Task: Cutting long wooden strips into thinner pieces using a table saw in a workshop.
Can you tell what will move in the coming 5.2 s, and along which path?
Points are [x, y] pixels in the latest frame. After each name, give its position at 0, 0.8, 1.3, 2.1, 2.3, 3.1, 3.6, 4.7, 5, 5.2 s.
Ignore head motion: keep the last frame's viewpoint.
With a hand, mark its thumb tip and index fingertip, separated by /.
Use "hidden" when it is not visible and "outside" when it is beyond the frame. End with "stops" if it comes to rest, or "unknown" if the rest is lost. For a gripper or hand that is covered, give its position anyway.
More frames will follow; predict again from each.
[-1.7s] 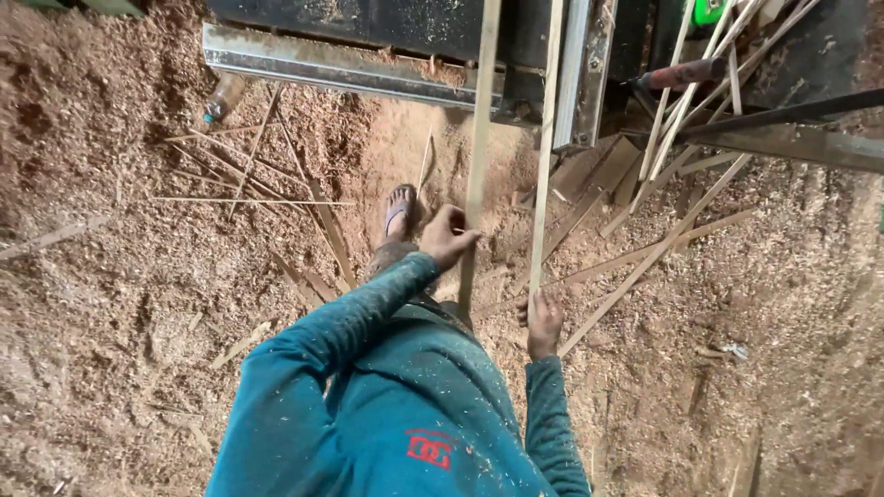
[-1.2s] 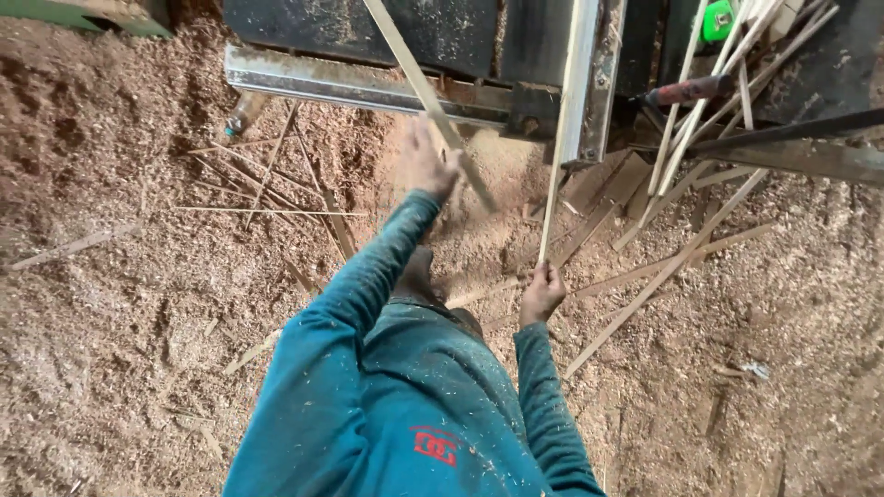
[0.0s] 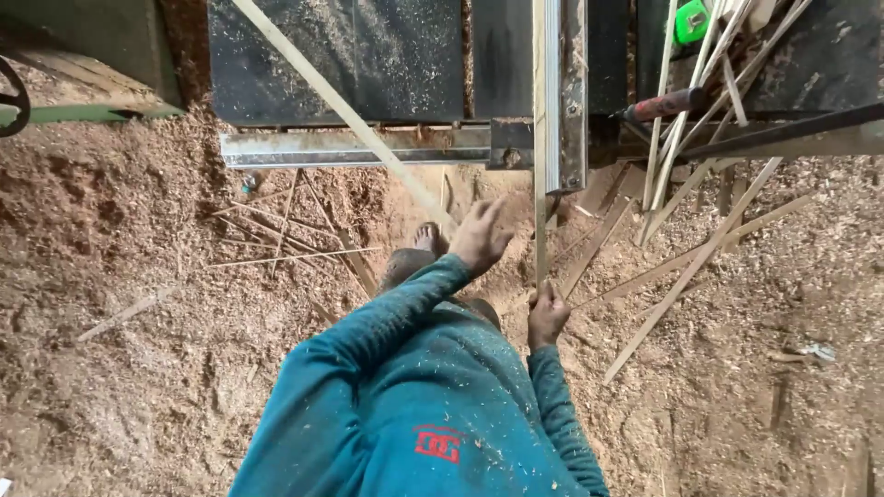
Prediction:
narrow wooden strip: [540, 138] [540, 73] [538, 40] [544, 17] [544, 6] outside outside [539, 71] [542, 160] [547, 227]
left hand: [510, 231]/[503, 192] [546, 178]/[538, 146] [547, 145]/[540, 111] [551, 100]/[541, 69] [552, 89]/[543, 58] [551, 57]/[542, 26] [553, 44]/[543, 13] [541, 145]/[538, 116] [522, 223]/[538, 197] [534, 221]/[561, 200]
right hand: [546, 279]/[532, 299] [544, 231]/[538, 243] [541, 210]/[534, 221] [537, 196]/[527, 196] [532, 199]/[522, 199] [531, 207]/[519, 209] [531, 208]/[519, 210] [541, 242]/[532, 245] [545, 351]/[535, 346] [577, 439]/[563, 428]

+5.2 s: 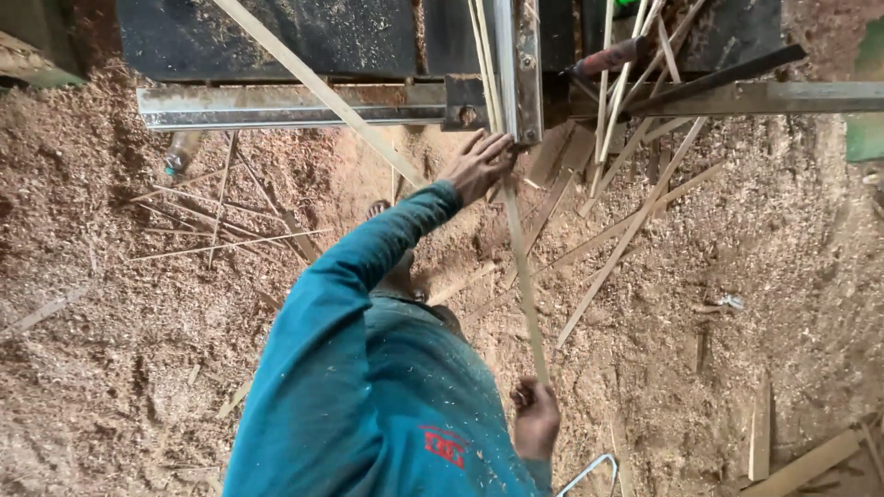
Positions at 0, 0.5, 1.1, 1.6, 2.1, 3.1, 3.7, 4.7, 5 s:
narrow wooden strip: [506, 179] [553, 158] [489, 121] [486, 56] [484, 33] outside outside outside outside
left hand: [491, 175]/[518, 152] [550, 198]/[553, 188] [497, 193]/[484, 159] [496, 144]/[489, 111] [494, 112]/[486, 82] [499, 137]/[489, 108] [496, 127]/[494, 103] [492, 78]/[492, 61] [490, 62]/[492, 50]
right hand: [543, 384]/[530, 376] [538, 332]/[539, 317] [499, 280]/[493, 283] [494, 221]/[490, 227] [495, 189]/[493, 199] [498, 162]/[489, 173] [488, 171]/[502, 168] [475, 136]/[470, 98] [477, 119]/[465, 83]

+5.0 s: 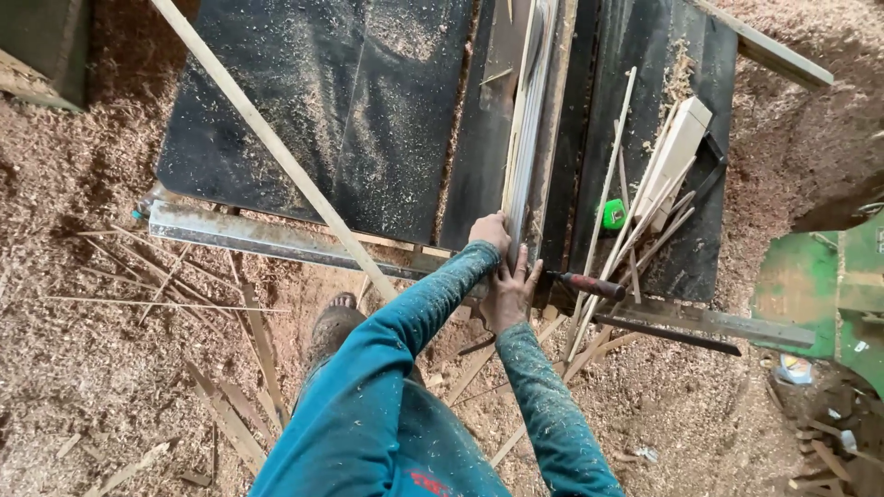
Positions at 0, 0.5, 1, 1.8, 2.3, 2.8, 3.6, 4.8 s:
long pale wooden strip: [272, 145] [272, 145] [272, 145] [272, 145] [272, 145] [272, 145] [308, 150] [485, 261]
narrow wooden strip: [518, 104] [521, 82] [519, 81] [500, 313] [681, 370] [617, 208] stops
thin wooden sliver: hidden [506, 159] [506, 159] [506, 159] [506, 159] [506, 159] [218, 99] [72, 182]
left hand: [503, 229]/[506, 217] [513, 206]/[512, 196] [516, 193]/[515, 182] [482, 477]/[483, 455] [324, 377]/[277, 348] [294, 330]/[278, 311] [290, 327]/[285, 315] [487, 325]/[490, 301]
right hand: [486, 288]/[483, 257] [496, 262]/[488, 227] [491, 240]/[487, 208] outside/[483, 486] [633, 480]/[609, 485] [497, 237]/[509, 229] [377, 240]/[394, 221] [473, 442]/[467, 433]

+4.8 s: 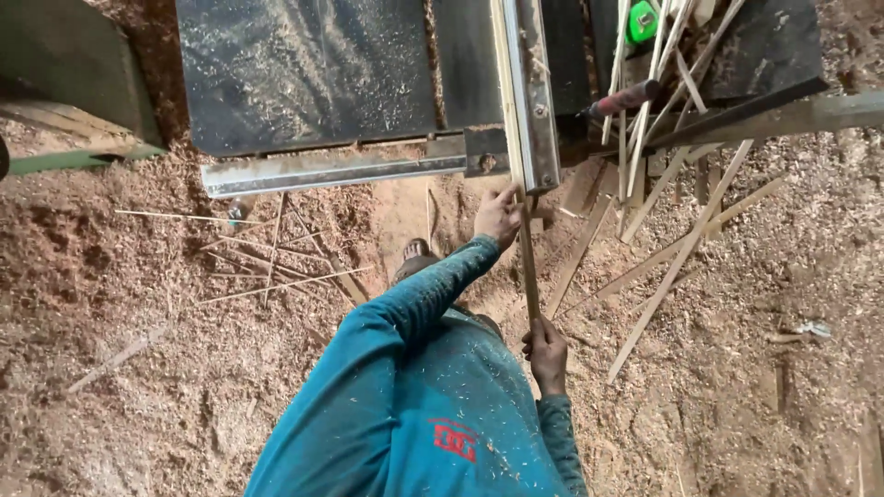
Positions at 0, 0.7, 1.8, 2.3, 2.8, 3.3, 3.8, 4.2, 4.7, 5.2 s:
long pale wooden strip: [515, 152] [516, 112] [518, 78] [516, 66] [515, 55] [519, 41] [519, 35] [524, 42] [529, 162] [663, 232]
left hand: [523, 205]/[518, 179] [521, 142]/[515, 121] [523, 130]/[518, 105] [521, 110]/[516, 85] [519, 100]/[515, 75] [521, 91]/[516, 64] [524, 115]/[518, 89] [528, 120]/[524, 95] [520, 263]/[534, 233] [662, 248]/[659, 233]
right hand: [537, 318]/[533, 314] [530, 251]/[526, 259] [522, 221]/[516, 225] [529, 201]/[520, 212] [509, 210]/[513, 180] [518, 189]/[509, 154] [516, 184]/[506, 144] [501, 182]/[507, 152] [543, 340]/[530, 301] [706, 422]/[698, 410]

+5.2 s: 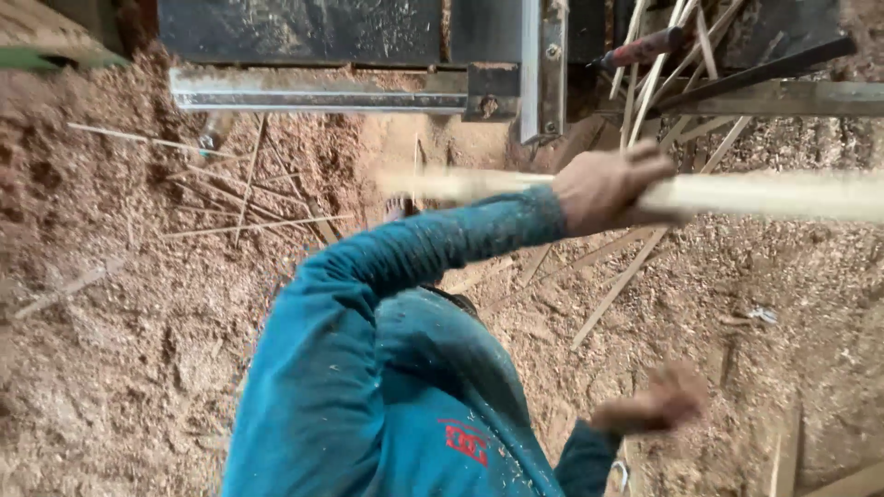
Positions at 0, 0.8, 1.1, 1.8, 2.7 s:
long pale wooden strip: [649, 193] [494, 169] [512, 141] [611, 233] [587, 279]
left hand: [652, 202]/[650, 188] [492, 148]/[484, 138] [510, 166]/[504, 136] [547, 297]/[556, 273] [555, 325]/[557, 305]
right hand: [668, 377]/[662, 366] [525, 341]/[516, 340] [520, 299]/[507, 302] [516, 332]/[511, 339] [536, 346]/[532, 360]

